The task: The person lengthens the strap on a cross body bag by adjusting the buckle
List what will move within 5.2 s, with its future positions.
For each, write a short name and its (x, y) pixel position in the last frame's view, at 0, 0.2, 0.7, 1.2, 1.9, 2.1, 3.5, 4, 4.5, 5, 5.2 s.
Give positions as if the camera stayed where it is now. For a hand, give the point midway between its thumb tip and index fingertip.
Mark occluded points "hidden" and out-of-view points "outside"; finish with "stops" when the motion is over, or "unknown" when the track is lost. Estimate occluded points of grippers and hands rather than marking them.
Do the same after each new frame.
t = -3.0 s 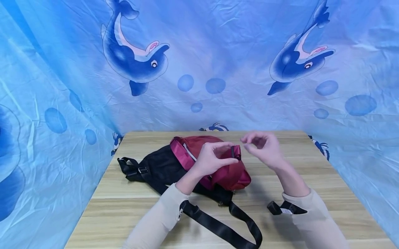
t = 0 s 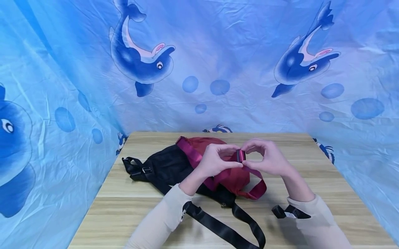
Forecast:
red cross body bag: (221, 165) (222, 166) (224, 165) (225, 166) (226, 167) (228, 168) (231, 170) (231, 171) (232, 170) (235, 171) (237, 170)
left hand: (239, 157) (241, 156) (239, 153) (236, 150) (233, 145) (237, 149) (237, 147) (239, 154) (238, 150) stops
right hand: (240, 159) (244, 154) (243, 143) (239, 149) (244, 165) (240, 161) (238, 164) (239, 154) (240, 145) (243, 138) (245, 139)

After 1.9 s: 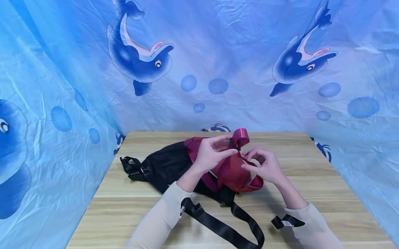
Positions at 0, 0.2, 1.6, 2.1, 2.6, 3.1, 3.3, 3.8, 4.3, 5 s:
red cross body bag: (225, 165) (227, 167) (230, 169) (230, 169) (231, 169) (235, 169) (237, 169) (238, 169) (240, 172) (242, 171)
left hand: (232, 144) (236, 148) (236, 146) (238, 152) (237, 149) stops
right hand: (243, 164) (239, 160) (238, 163) (238, 153) (239, 144) (242, 136) (244, 138) (240, 162) (237, 163) (240, 166)

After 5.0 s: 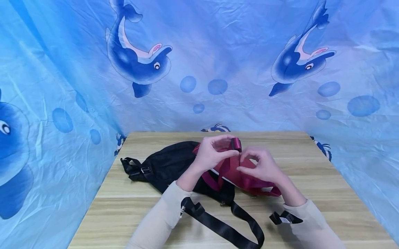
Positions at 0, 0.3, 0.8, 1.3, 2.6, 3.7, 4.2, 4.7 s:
red cross body bag: (238, 170) (240, 171) (240, 172) (244, 174) (247, 174) (248, 178) stops
right hand: (237, 165) (240, 151) (239, 149) (241, 139) (232, 161) (234, 151) (237, 144) (242, 133)

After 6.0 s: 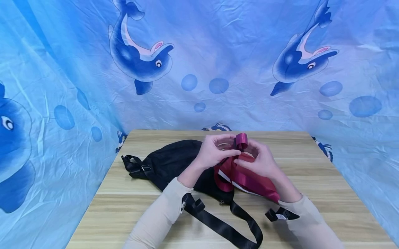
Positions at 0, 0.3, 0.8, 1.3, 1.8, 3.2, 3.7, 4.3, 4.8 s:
red cross body bag: (249, 174) (251, 175) (253, 175) (253, 175) (252, 175) (257, 178) stops
right hand: (233, 155) (238, 162) (238, 149) (239, 139) (241, 135) (237, 164) (237, 161) (237, 148) (240, 138)

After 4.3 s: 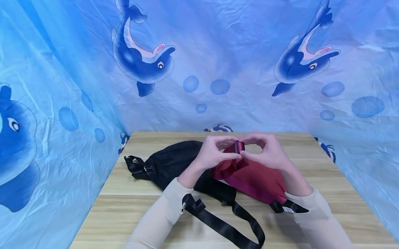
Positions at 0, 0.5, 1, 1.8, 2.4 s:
right hand: (237, 148) (240, 138) (239, 141) (239, 156) unknown

